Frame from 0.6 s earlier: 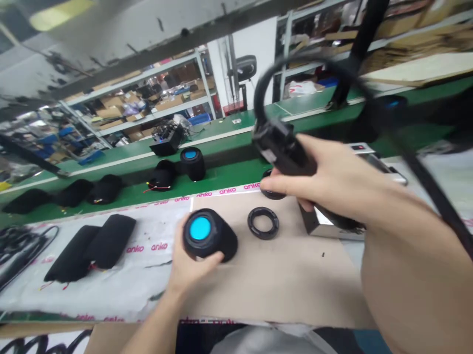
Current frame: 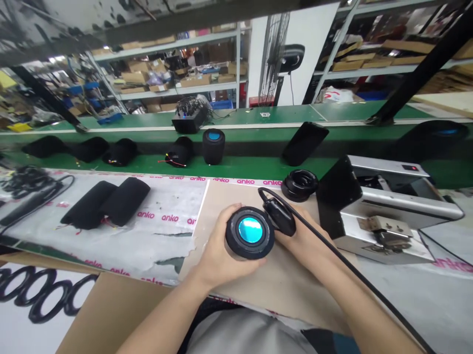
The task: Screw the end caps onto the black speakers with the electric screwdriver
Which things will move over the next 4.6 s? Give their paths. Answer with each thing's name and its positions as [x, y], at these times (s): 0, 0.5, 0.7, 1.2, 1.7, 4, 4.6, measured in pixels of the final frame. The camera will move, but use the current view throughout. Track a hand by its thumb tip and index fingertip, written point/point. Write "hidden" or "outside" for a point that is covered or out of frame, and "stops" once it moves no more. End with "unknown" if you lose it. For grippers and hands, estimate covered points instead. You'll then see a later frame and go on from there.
black electric screwdriver: [279, 215] [274, 228] [299, 221] [293, 235] [296, 234] [300, 241] [298, 232]
black cylindrical speaker: [250, 234] [252, 238] [258, 239] [250, 243] [251, 241] [252, 245] [250, 248]
black ring end cap: [271, 226] [257, 234] [262, 237] [253, 243] [253, 240] [257, 243] [258, 244]
left hand: [266, 258]/[239, 204] [273, 262]/[235, 206] [272, 266]/[252, 216] [256, 289]/[247, 211] [257, 293]/[250, 207] [261, 297]/[251, 207] [266, 319]/[249, 205]
right hand: [271, 223]/[275, 203] [257, 241]/[265, 208] [266, 253]/[267, 200] [272, 275]/[255, 219] [260, 264]/[263, 221] [264, 259]/[267, 216] [268, 263]/[273, 218]

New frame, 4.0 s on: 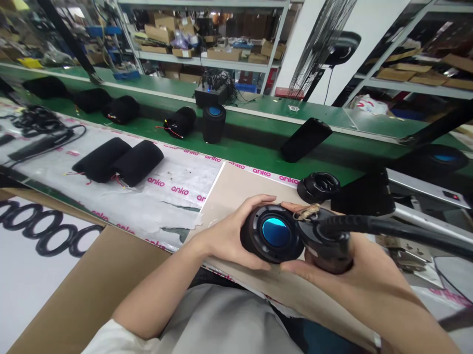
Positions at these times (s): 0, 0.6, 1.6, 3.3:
black electric screwdriver: [325, 241] [321, 232] hidden hidden
black cylindrical speaker: [269, 234] [270, 236] [281, 237] [359, 254]
black ring end cap: [276, 233] [277, 234] [278, 235] [361, 253]
left hand: [268, 282]/[275, 197] [275, 303]/[277, 194] [297, 263]/[282, 209] [382, 295]/[363, 227]

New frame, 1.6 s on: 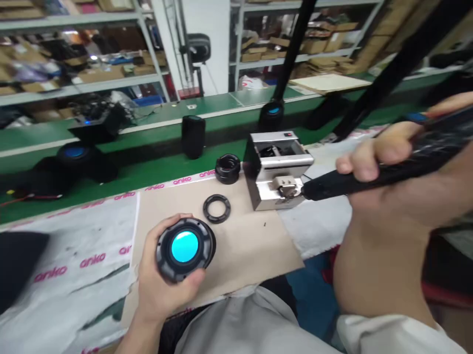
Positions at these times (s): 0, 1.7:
black cylindrical speaker: [188, 248] [247, 218]
black ring end cap: [184, 249] [248, 216]
left hand: [211, 260]/[181, 219] [269, 239]/[243, 193]

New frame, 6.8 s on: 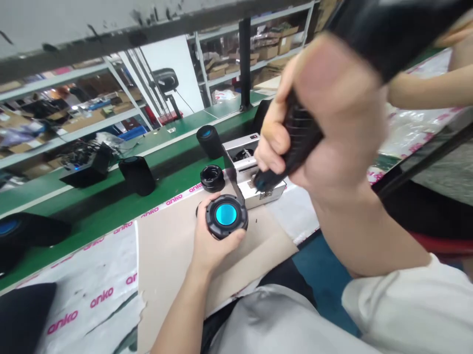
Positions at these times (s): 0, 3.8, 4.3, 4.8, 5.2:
black electric screwdriver: [325, 88] hidden hidden [208, 209] [208, 206]
black cylindrical speaker: [225, 218] [186, 155] stops
black cylindrical speaker: hidden hidden [15, 220] [164, 244] [166, 249]
black ring end cap: [226, 216] [180, 147] stops

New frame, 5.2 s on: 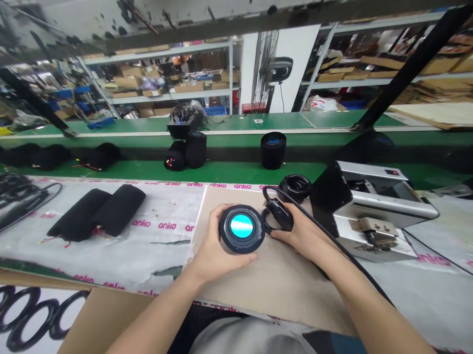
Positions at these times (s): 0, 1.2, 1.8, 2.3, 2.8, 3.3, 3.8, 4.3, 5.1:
black electric screwdriver: [279, 212] [296, 226] [290, 221] [296, 219] [291, 220] [274, 223] [438, 202] outside hidden
black cylindrical speaker: [242, 230] [256, 232] [256, 235] [259, 234] [260, 235] [257, 242] [258, 233] [327, 255] [330, 253]
black ring end cap: [273, 220] [257, 227] [256, 231] [258, 232] [259, 234] [252, 240] [246, 230] [293, 249] [299, 248]
left hand: [258, 255]/[231, 207] [281, 253]/[234, 205] [285, 257]/[238, 203] [287, 254]/[240, 206] [285, 260]/[242, 206] [278, 265]/[239, 205] [276, 253]/[255, 206] [347, 278]/[323, 222] [354, 280]/[326, 222]
right hand: [275, 229]/[276, 206] [265, 242]/[279, 203] [271, 258]/[257, 197] [271, 252]/[268, 203] [273, 252]/[263, 204] [280, 258]/[253, 210] [376, 199]/[369, 186] unknown

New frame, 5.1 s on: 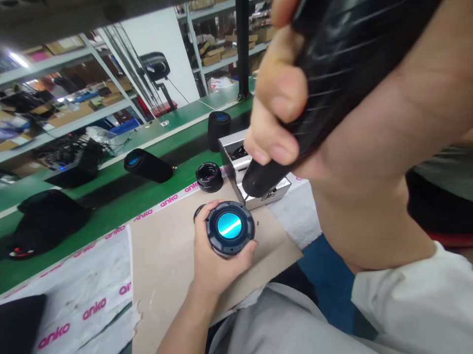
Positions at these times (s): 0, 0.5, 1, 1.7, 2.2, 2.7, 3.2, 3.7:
black electric screwdriver: [333, 79] [326, 85] [322, 90] [339, 87] [198, 104] hidden hidden hidden
left hand: [252, 237]/[217, 203] [253, 236]/[217, 202] [250, 235]/[217, 202] [254, 237]/[216, 202] [256, 239]/[206, 194] [256, 237]/[207, 195] [256, 236]/[201, 192] [254, 235]/[208, 198]

